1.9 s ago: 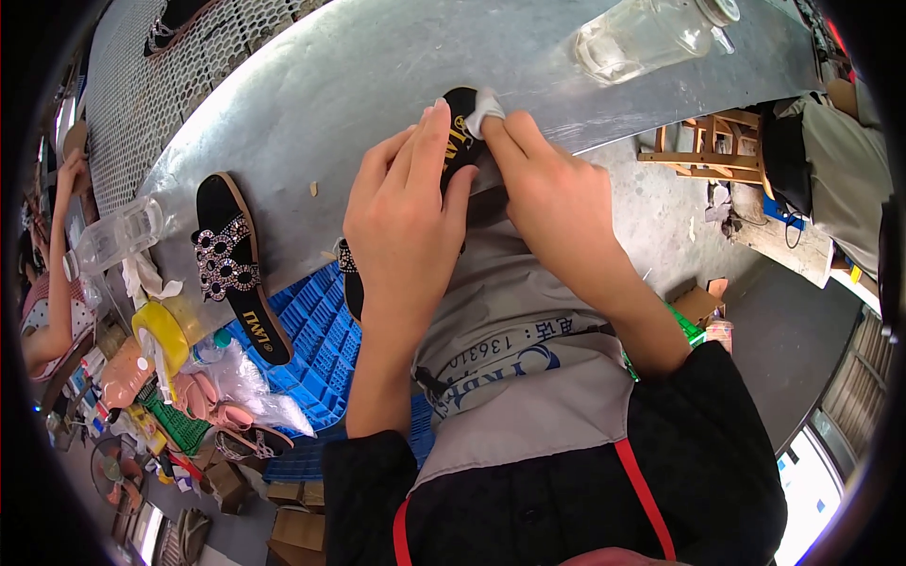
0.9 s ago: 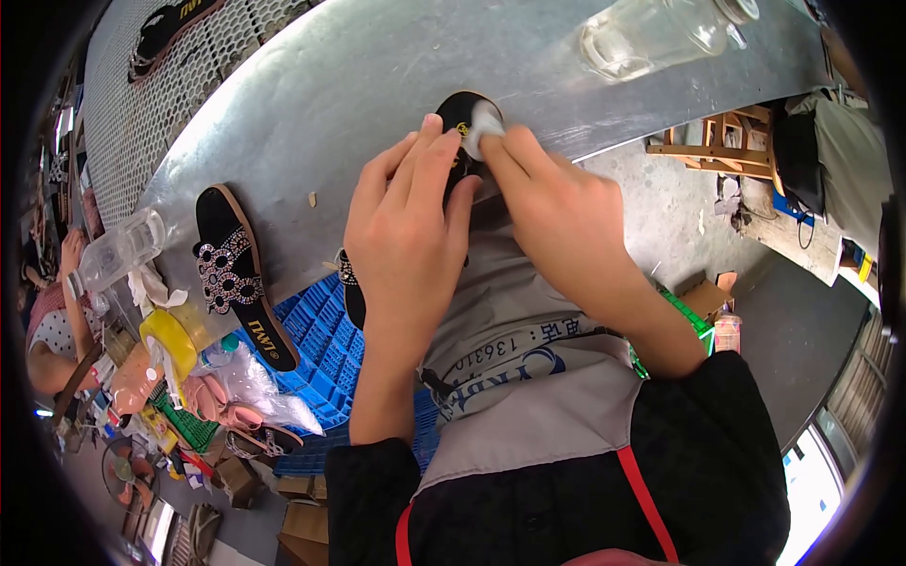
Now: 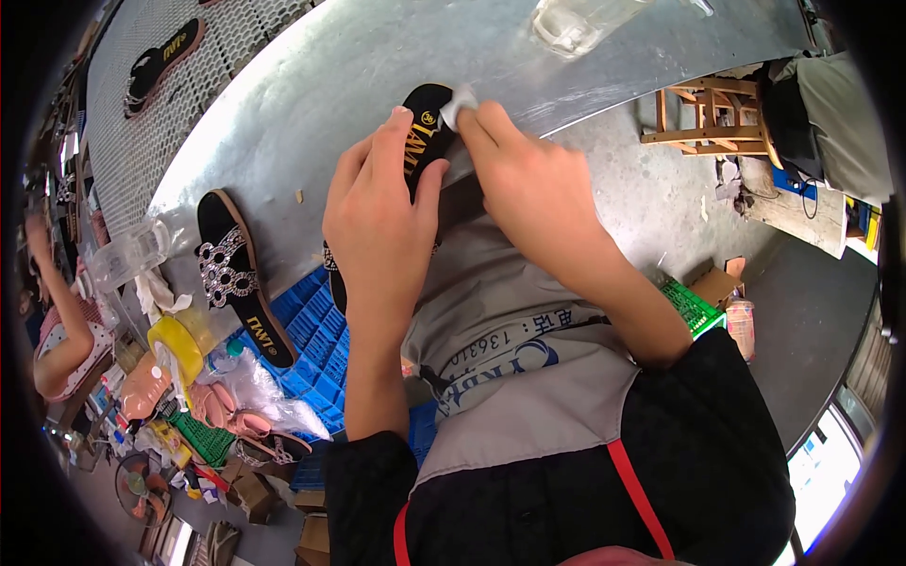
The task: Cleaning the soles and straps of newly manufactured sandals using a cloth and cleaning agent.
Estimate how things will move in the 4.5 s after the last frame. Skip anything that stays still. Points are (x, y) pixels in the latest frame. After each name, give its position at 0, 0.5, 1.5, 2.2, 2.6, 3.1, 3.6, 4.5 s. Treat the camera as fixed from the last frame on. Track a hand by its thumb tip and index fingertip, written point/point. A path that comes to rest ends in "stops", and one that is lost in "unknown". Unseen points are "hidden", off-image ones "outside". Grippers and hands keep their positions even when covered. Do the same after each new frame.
black rhinestone sandal: (399, 190) (392, 191) outside stops
white cleaning cloth: (459, 106) (528, 163) (549, 156) (485, 201) (466, 141) (432, 123) (439, 108) (438, 148)
left hand: (435, 169)/(408, 114) (429, 176)/(383, 87) (553, 187)/(513, 178) (479, 215)/(465, 181) (401, 187)/(401, 163) outside outside (422, 207)/(345, 178)
right hand: (492, 169)/(475, 138) (555, 208)/(527, 174) (554, 197)/(532, 171) (490, 190)/(443, 164) (451, 137)/(447, 142) (437, 140)/(441, 136) (438, 126)/(442, 122) (446, 170)/(442, 161)

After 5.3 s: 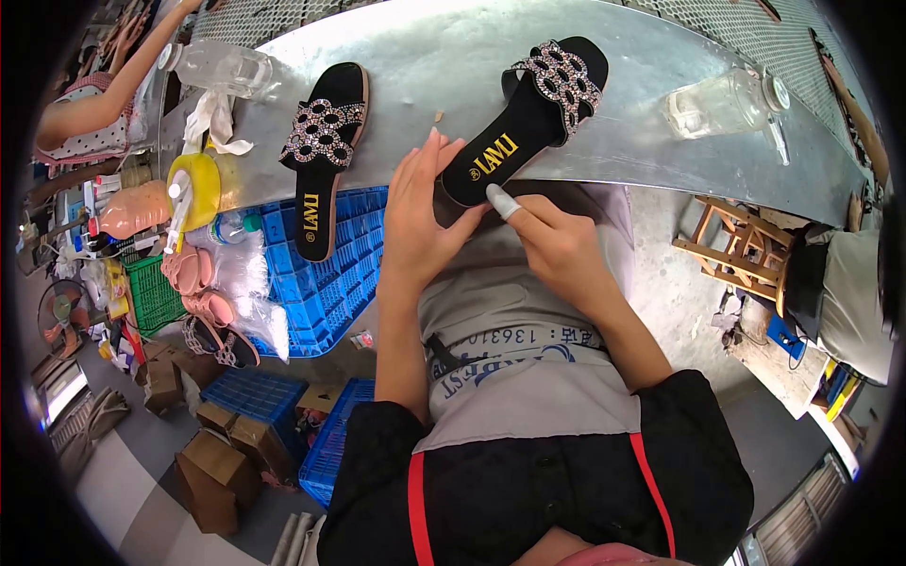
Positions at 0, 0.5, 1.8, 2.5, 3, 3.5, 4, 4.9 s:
white cleaning cloth: (503, 201) (510, 188) (585, 207) (756, 110) (725, 178) (670, 251) (724, 258) (736, 158)
black rhinestone sandal: (527, 125) (526, 119) outside outside stops
clear plastic bottle: (722, 105) (722, 105) (722, 105) (722, 105) (696, 188) (651, 266) (718, 253) (737, 118)
left hand: (481, 204)/(439, 128) (482, 203)/(442, 125) outside (679, 115)/(675, 51) (651, 218)/(651, 160) (640, 282)/(616, 253) (692, 287)/(679, 240) (721, 147)/(718, 86)
right hand: (527, 221)/(500, 189) (525, 209)/(502, 177) (577, 222)/(574, 214) (742, 124)/(737, 124) (719, 193)/(708, 190) (669, 256)/(661, 255) (721, 261)/(712, 261) (728, 166)/(716, 153)

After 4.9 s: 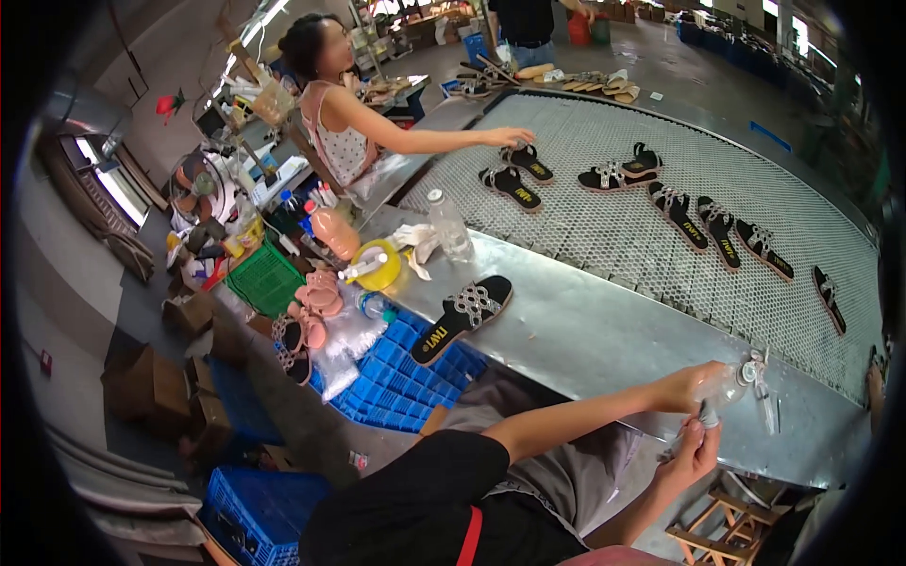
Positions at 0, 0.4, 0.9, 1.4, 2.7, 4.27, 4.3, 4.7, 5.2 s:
white cleaning cloth: (706, 417) (663, 432) (598, 418) (599, 414) (614, 381) (628, 377) (628, 384) (614, 408) (634, 428)
black rhinestone sandal: (528, 163) (528, 163) (528, 163) (562, 349) (565, 368) (556, 374) stops
left hand: (709, 417)/(727, 371) (541, 341)/(542, 316) (488, 335)/(478, 301) (548, 329)/(560, 299) (583, 409)/(602, 375) (594, 395)/(602, 367) (596, 393)/(604, 365) (604, 417)/(605, 407) (619, 426)/(623, 418)
right hand: (696, 422)/(693, 415) (652, 439)/(654, 425) (593, 428)/(591, 433) (592, 424)/(592, 426) (603, 421)/(612, 387) (621, 408)/(623, 384) (620, 410)/(623, 385) (595, 434)/(608, 400) (620, 446)/(634, 420)

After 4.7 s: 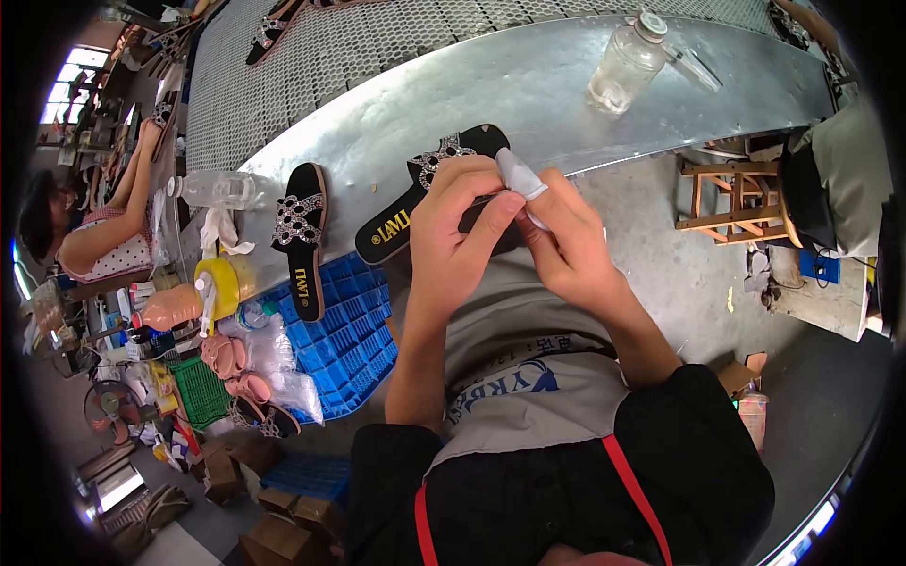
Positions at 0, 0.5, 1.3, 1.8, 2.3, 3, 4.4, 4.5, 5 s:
white cleaning cloth: (521, 178) (566, 180) (685, 150) (687, 195) (673, 179) (600, 187) (560, 199) (564, 206) (653, 151)
clear plastic bottle: (626, 64) (626, 64) (626, 64) (635, 215) (593, 98) (582, 71) stops
left hand: (518, 198)/(508, 186) (546, 194)/(541, 183) (615, 97)/(589, 51) (626, 258)/(615, 200) (614, 139)/(556, 54) (583, 196)/(580, 173) (496, 115)/(496, 126) (505, 129)/(504, 137) (648, 215)/(649, 188)
right hand: (528, 220)/(504, 176) (568, 210)/(557, 172) (697, 133)/(677, 122) (690, 186)/(676, 172) (668, 191)/(664, 172) (609, 221)/(590, 176) (618, 184)/(567, 174) (623, 188)/(571, 169) (660, 146)/(639, 141)

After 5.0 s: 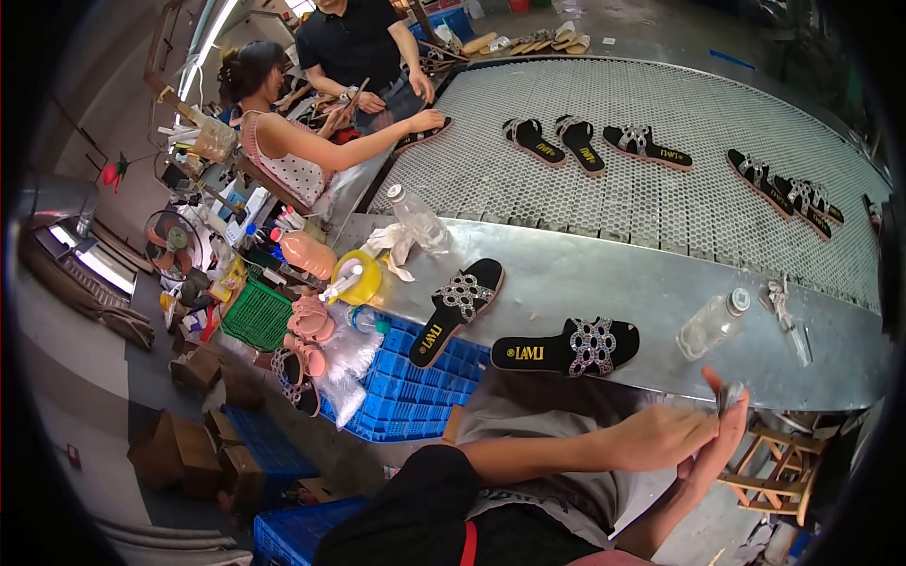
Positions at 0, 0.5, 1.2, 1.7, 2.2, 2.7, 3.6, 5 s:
white cleaning cloth: (728, 399) (741, 415) (690, 433) (682, 446) (702, 442) (689, 520) (687, 447) (652, 354)
clear plastic bottle: (711, 325) (711, 325) (653, 453) (647, 465) (670, 460) (754, 351) (745, 348) (745, 348)
left hand: (696, 443)/(709, 424) (724, 352)/(700, 283) (651, 465)/(660, 444) (661, 449)/(641, 472) (681, 463)/(675, 450) (751, 394)/(762, 322) (692, 381)/(687, 320) (618, 376)/(615, 331)
right hand: (734, 397)/(724, 387) (769, 398)/(758, 398) (687, 444)/(684, 424) (678, 455)/(674, 437) (698, 456)/(697, 439) (704, 523)/(706, 517) (691, 447)/(688, 441) (628, 385)/(634, 363)

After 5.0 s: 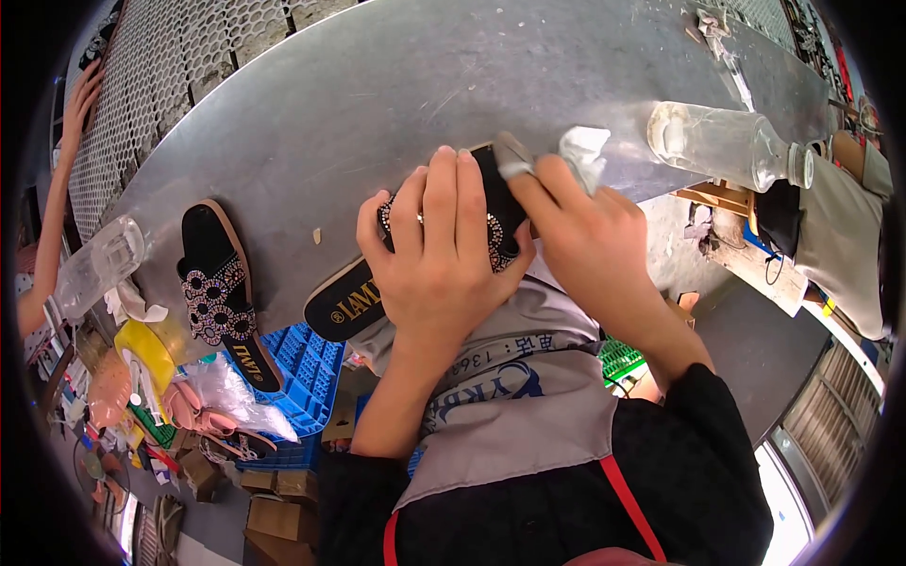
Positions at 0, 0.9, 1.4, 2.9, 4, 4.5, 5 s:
white cleaning cloth: (545, 156) (555, 161) (562, 164) (556, 145) (603, 163) stops
left hand: (512, 222)/(467, 160) (513, 217)/(469, 153) (516, 216)/(471, 154) (515, 215)/(483, 157) (487, 245)/(513, 195) (492, 241)/(517, 190) (492, 237)/(518, 183)
right hand: (531, 218)/(524, 187) (538, 220)/(535, 192) (542, 219)/(540, 187) (559, 199)/(544, 170) (601, 188)/(591, 172) (602, 189)/(593, 177) (605, 182)/(596, 179)

